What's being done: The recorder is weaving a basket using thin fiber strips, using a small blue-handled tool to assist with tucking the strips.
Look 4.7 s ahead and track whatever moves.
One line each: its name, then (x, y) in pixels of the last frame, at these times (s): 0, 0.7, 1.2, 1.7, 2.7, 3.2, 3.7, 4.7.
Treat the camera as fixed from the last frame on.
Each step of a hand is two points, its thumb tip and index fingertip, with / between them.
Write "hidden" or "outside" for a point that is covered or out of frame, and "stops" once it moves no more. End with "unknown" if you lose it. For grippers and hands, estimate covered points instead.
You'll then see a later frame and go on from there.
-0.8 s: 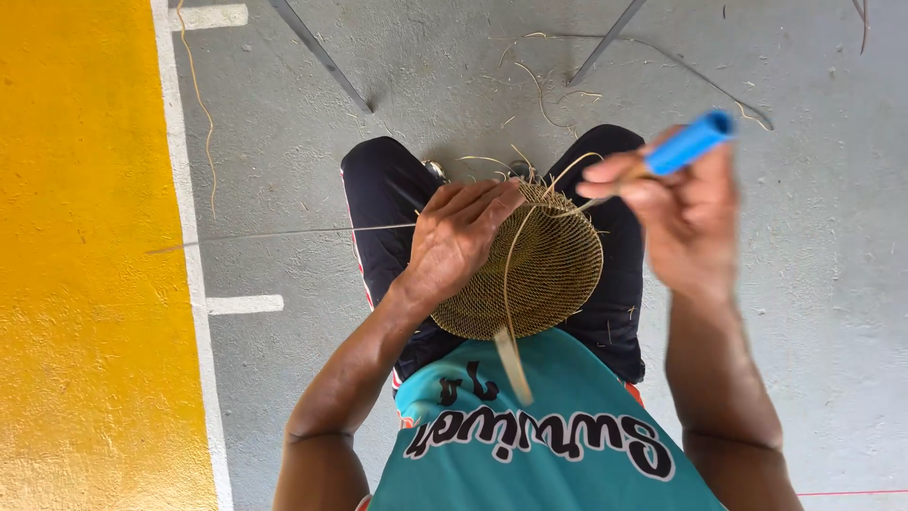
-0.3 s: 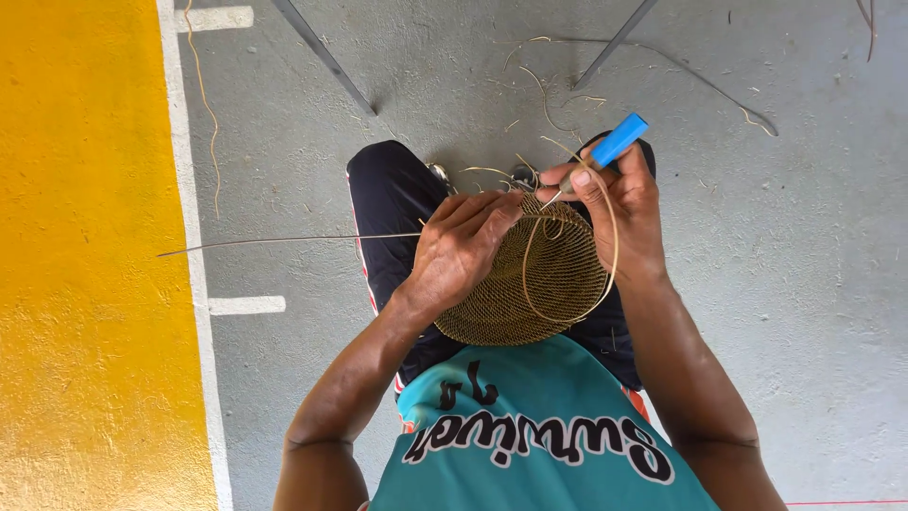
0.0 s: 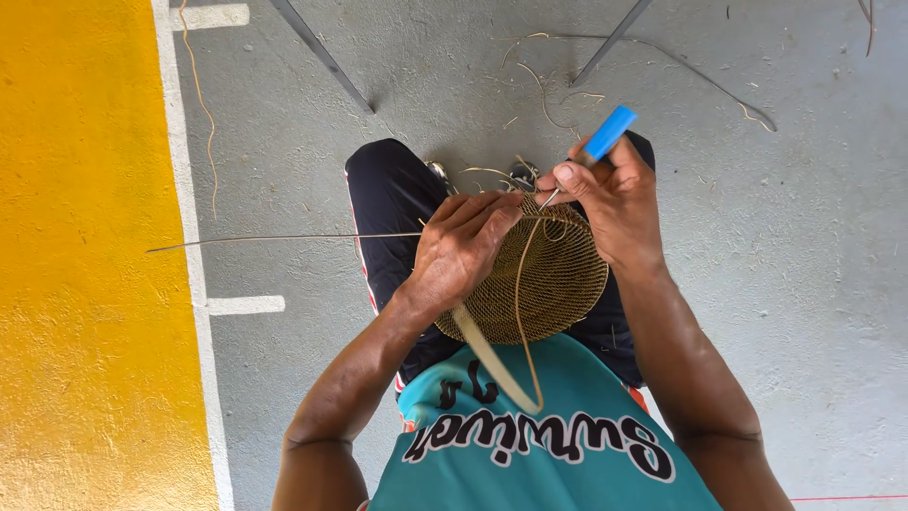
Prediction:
blue-handled awl: (599, 146) (602, 140) (601, 135) (570, 140) (576, 137) (565, 137) (564, 137) (643, 102)
pale fiber strip: (528, 355) (566, 347) (543, 357) (536, 372) (536, 363) (563, 344) (558, 339) (555, 319)
long dark thin fiber strand: (288, 237) (284, 235) (275, 235) (283, 237) (279, 225) (279, 232) (276, 231) (266, 243)
left hand: (503, 226)/(513, 206) (510, 223)/(518, 208) (512, 220)/(514, 197) (508, 215)/(512, 186) (495, 222)/(500, 195) (493, 221)/(500, 198) (494, 221)/(499, 199) (487, 206)/(488, 184)
right hand: (565, 166)/(578, 148) (571, 160)/(574, 151) (564, 155)/(568, 150) (540, 165)/(552, 157) (549, 156)/(556, 152) (538, 159)/(548, 154) (537, 158)/(546, 153) (597, 123)/(595, 119)

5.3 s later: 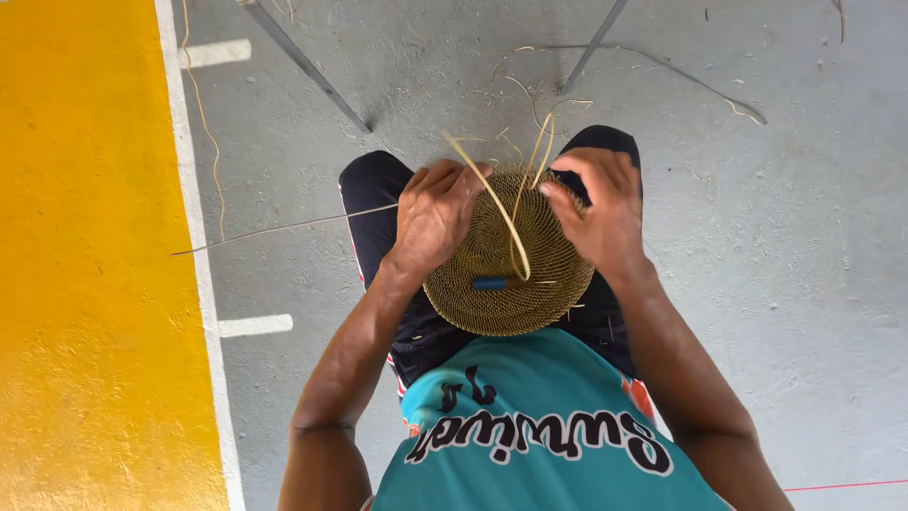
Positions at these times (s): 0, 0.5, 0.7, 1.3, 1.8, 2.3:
pale fiber strip: (521, 273) (497, 281) (501, 284) (507, 293) (512, 246) (488, 245)
long dark thin fiber strand: (288, 227) (264, 240) (284, 234) (271, 200) (254, 213) (259, 228)
left hand: (477, 189)/(483, 167) (489, 195)/(483, 188) (485, 191)/(483, 181) (500, 181)/(497, 171) (493, 182)/(529, 161) (493, 177)/(521, 157)
right hand: (546, 191)/(557, 174) (524, 182)/(536, 181) (522, 184)/(537, 180) (528, 177)/(533, 171) (527, 151)/(535, 145) (481, 272)/(466, 272)

